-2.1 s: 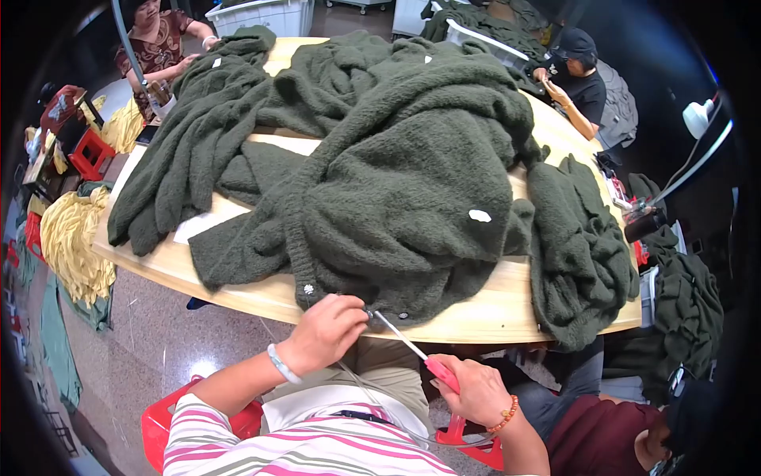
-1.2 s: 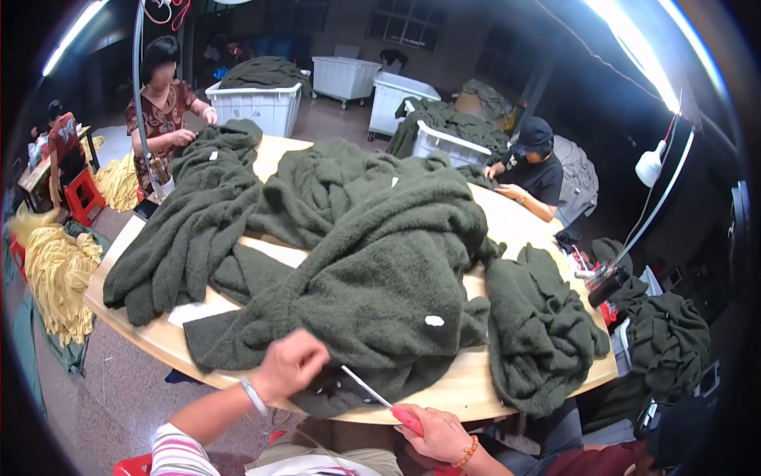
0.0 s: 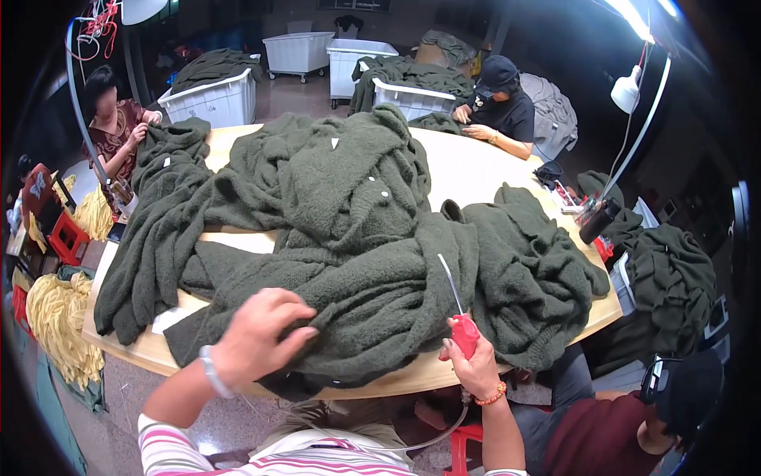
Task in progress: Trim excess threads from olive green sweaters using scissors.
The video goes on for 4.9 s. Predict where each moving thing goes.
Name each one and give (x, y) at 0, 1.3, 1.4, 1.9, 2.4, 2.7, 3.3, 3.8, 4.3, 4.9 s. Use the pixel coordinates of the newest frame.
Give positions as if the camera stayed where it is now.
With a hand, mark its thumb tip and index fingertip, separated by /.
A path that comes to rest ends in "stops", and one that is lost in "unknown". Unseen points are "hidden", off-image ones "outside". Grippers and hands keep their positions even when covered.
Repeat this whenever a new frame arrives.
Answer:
red-handled corded thread trimmer: (463, 330) (485, 351) (479, 353) (454, 351) (451, 354) (443, 349) (420, 358) (418, 358) (420, 360) (409, 365)
olive green buttoned sweater: (363, 303) (386, 306) (386, 306) (392, 308) (391, 304) (391, 310) (386, 310) (388, 310) (385, 308) (376, 313)
left hand: (309, 337)/(310, 314) (324, 315)/(318, 286) (358, 314)/(358, 287) (402, 282)/(392, 267) (408, 265)/(404, 267) (399, 266)/(394, 277) (367, 291)/(368, 289) (365, 286)/(365, 286) (344, 301)/(346, 300) (337, 296)/(340, 304)
right hand: (449, 343)/(451, 324) (472, 363)/(481, 345) (467, 367)/(472, 349) (445, 368)/(454, 343) (444, 372)/(450, 347) (436, 368)/(444, 343) (418, 375)/(423, 350) (416, 377)/(419, 352) (415, 378)/(422, 351) (405, 384)/(408, 358)

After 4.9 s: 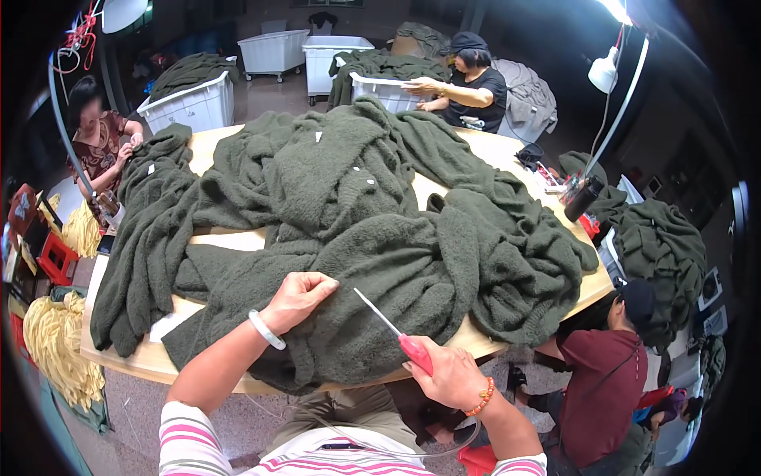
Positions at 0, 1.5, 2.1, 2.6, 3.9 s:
red-handled corded thread trimmer: (411, 347) (394, 361) (424, 368) (421, 355) (375, 390)
left hand: (334, 284)/(337, 292) (312, 313)/(317, 316) (352, 289)/(357, 286) (315, 360)/(317, 320) (305, 337)/(308, 323)
right hand: (409, 367)/(409, 340) (398, 380)/(395, 355) (420, 387)/(420, 362) (416, 373)/(417, 349) (381, 408)/(375, 384)

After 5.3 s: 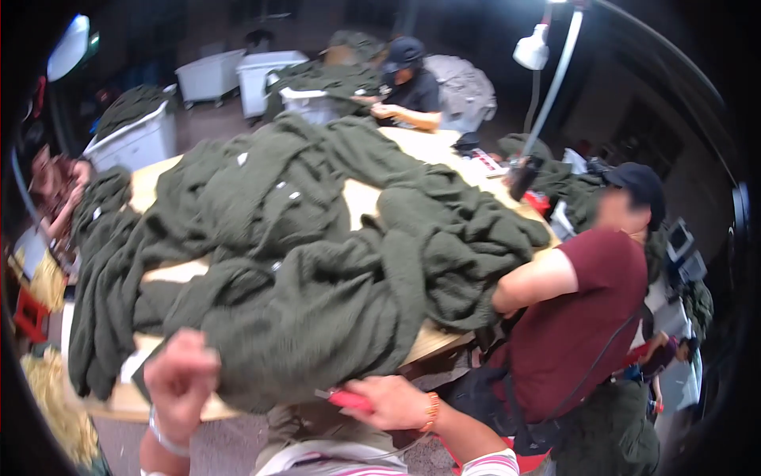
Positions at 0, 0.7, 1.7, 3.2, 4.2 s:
red-handled corded thread trimmer: (345, 400) hidden (457, 322) (403, 327) (384, 335)
olive green buttoned sweater: (321, 321) (356, 312) (423, 256) stops
olive green buttoned sweater: (268, 196) (268, 196) (268, 196) (244, 269) (239, 287)
left hand: (211, 378)/(210, 363) (342, 422)/(360, 420) (263, 351)/(271, 336) (256, 411)/(243, 372) (149, 275)/(137, 262)
right hand: (350, 412)/(344, 392) (399, 315)/(392, 278) (446, 329)/(457, 300) (394, 343)/(399, 318) (378, 352)/(379, 325)

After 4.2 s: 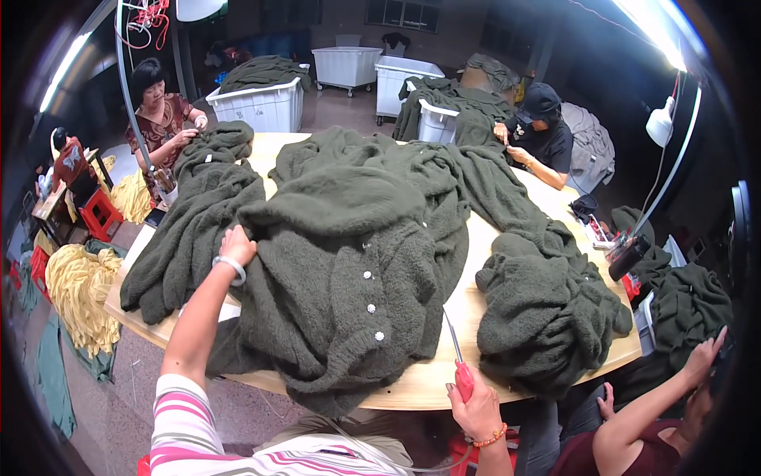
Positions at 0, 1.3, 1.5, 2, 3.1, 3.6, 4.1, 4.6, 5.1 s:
red-handled corded thread trimmer: (463, 376) (416, 310) (416, 313) (419, 327) (420, 348) (426, 357) (427, 376) (424, 382) (426, 389)
left hand: (253, 235)/(245, 219) (374, 260)/(382, 244) (374, 262)/(380, 244) (377, 256)/(375, 250) (378, 283)/(382, 277) (374, 286)/(379, 274) (375, 318)/(378, 310) stops
right hand: (450, 389)/(462, 365) (410, 330)/(420, 306) (410, 333)/(419, 310) (414, 345)/(423, 320) (418, 364)/(428, 344) (420, 375)/(428, 351) (422, 394)/(428, 371) (420, 401)/(428, 385) (423, 404)/(431, 386)

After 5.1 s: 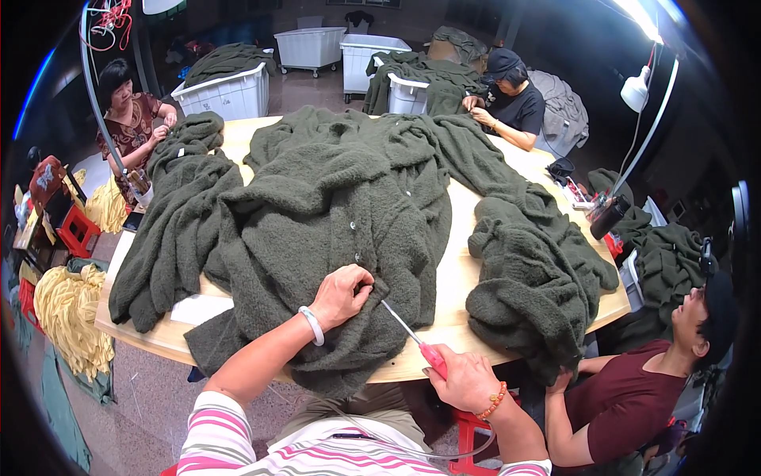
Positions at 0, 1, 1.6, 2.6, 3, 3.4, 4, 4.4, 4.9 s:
red-handled corded thread trimmer: (430, 356) (447, 356) (453, 343) (472, 336) (473, 330) (450, 323) (475, 327) (459, 338) (420, 364)
olive green buttoned sweater: (323, 248) (323, 251) (250, 258) (331, 74) (338, 244) (339, 241) (346, 240) (338, 238) (336, 245)
left hand: (368, 288)/(367, 283) (370, 324)/(374, 311) (180, 252)/(173, 242) outside (222, 238)/(226, 224) (339, 289)/(329, 250) (283, 243)/(287, 234) (321, 293)/(326, 279) (338, 298)/(348, 291)
right hand: (429, 371)/(434, 352) (442, 371)/(446, 351) (448, 358)/(450, 341) (461, 349)/(465, 333) (464, 343)/(468, 327) (442, 337)/(444, 320) (463, 340)/(466, 324) (446, 350)/(450, 331) (414, 383)/(413, 359)

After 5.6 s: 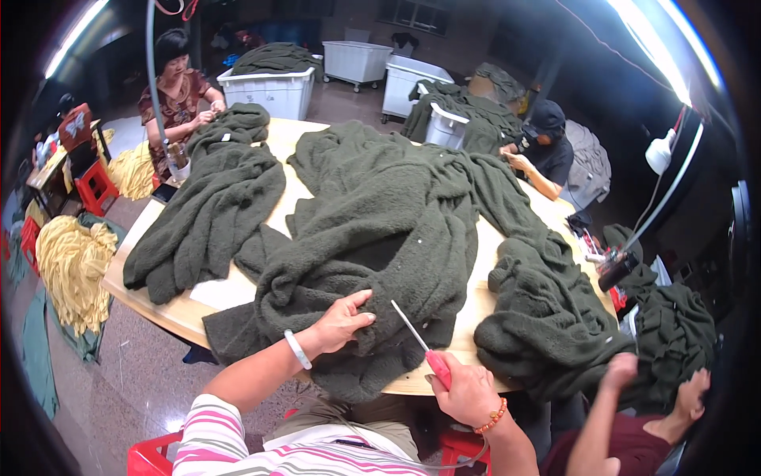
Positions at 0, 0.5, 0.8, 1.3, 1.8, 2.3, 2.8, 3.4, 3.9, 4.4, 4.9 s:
red-handled corded thread trimmer: (436, 364) (456, 361) (399, 337) (350, 336) (415, 341) (458, 365) (448, 361) (446, 348) (465, 327) (451, 323) (450, 323)
olive green buttoned sweater: (363, 264) (360, 266) (360, 266) (360, 266) (360, 266) (360, 266) (373, 252) stops
left hand: (374, 317)/(380, 294) (385, 365)/(376, 333) (358, 387)/(358, 368) (340, 384)/(342, 374) (353, 385)/(361, 377) (375, 283)/(379, 272) (386, 275)/(390, 271) (395, 263)/(402, 269) (418, 234)/(419, 239) (412, 242)/(414, 247) (412, 244)/(416, 250)
right hand: (428, 383)/(430, 362) (445, 372)/(444, 350) (395, 354)/(383, 327) (342, 356)/(338, 328) (400, 359)/(397, 334) (444, 376)/(449, 354) (442, 373)/(445, 352) (439, 363)/(445, 343) (453, 340)/(460, 320) (447, 337)/(457, 323) (447, 336)/(457, 322)

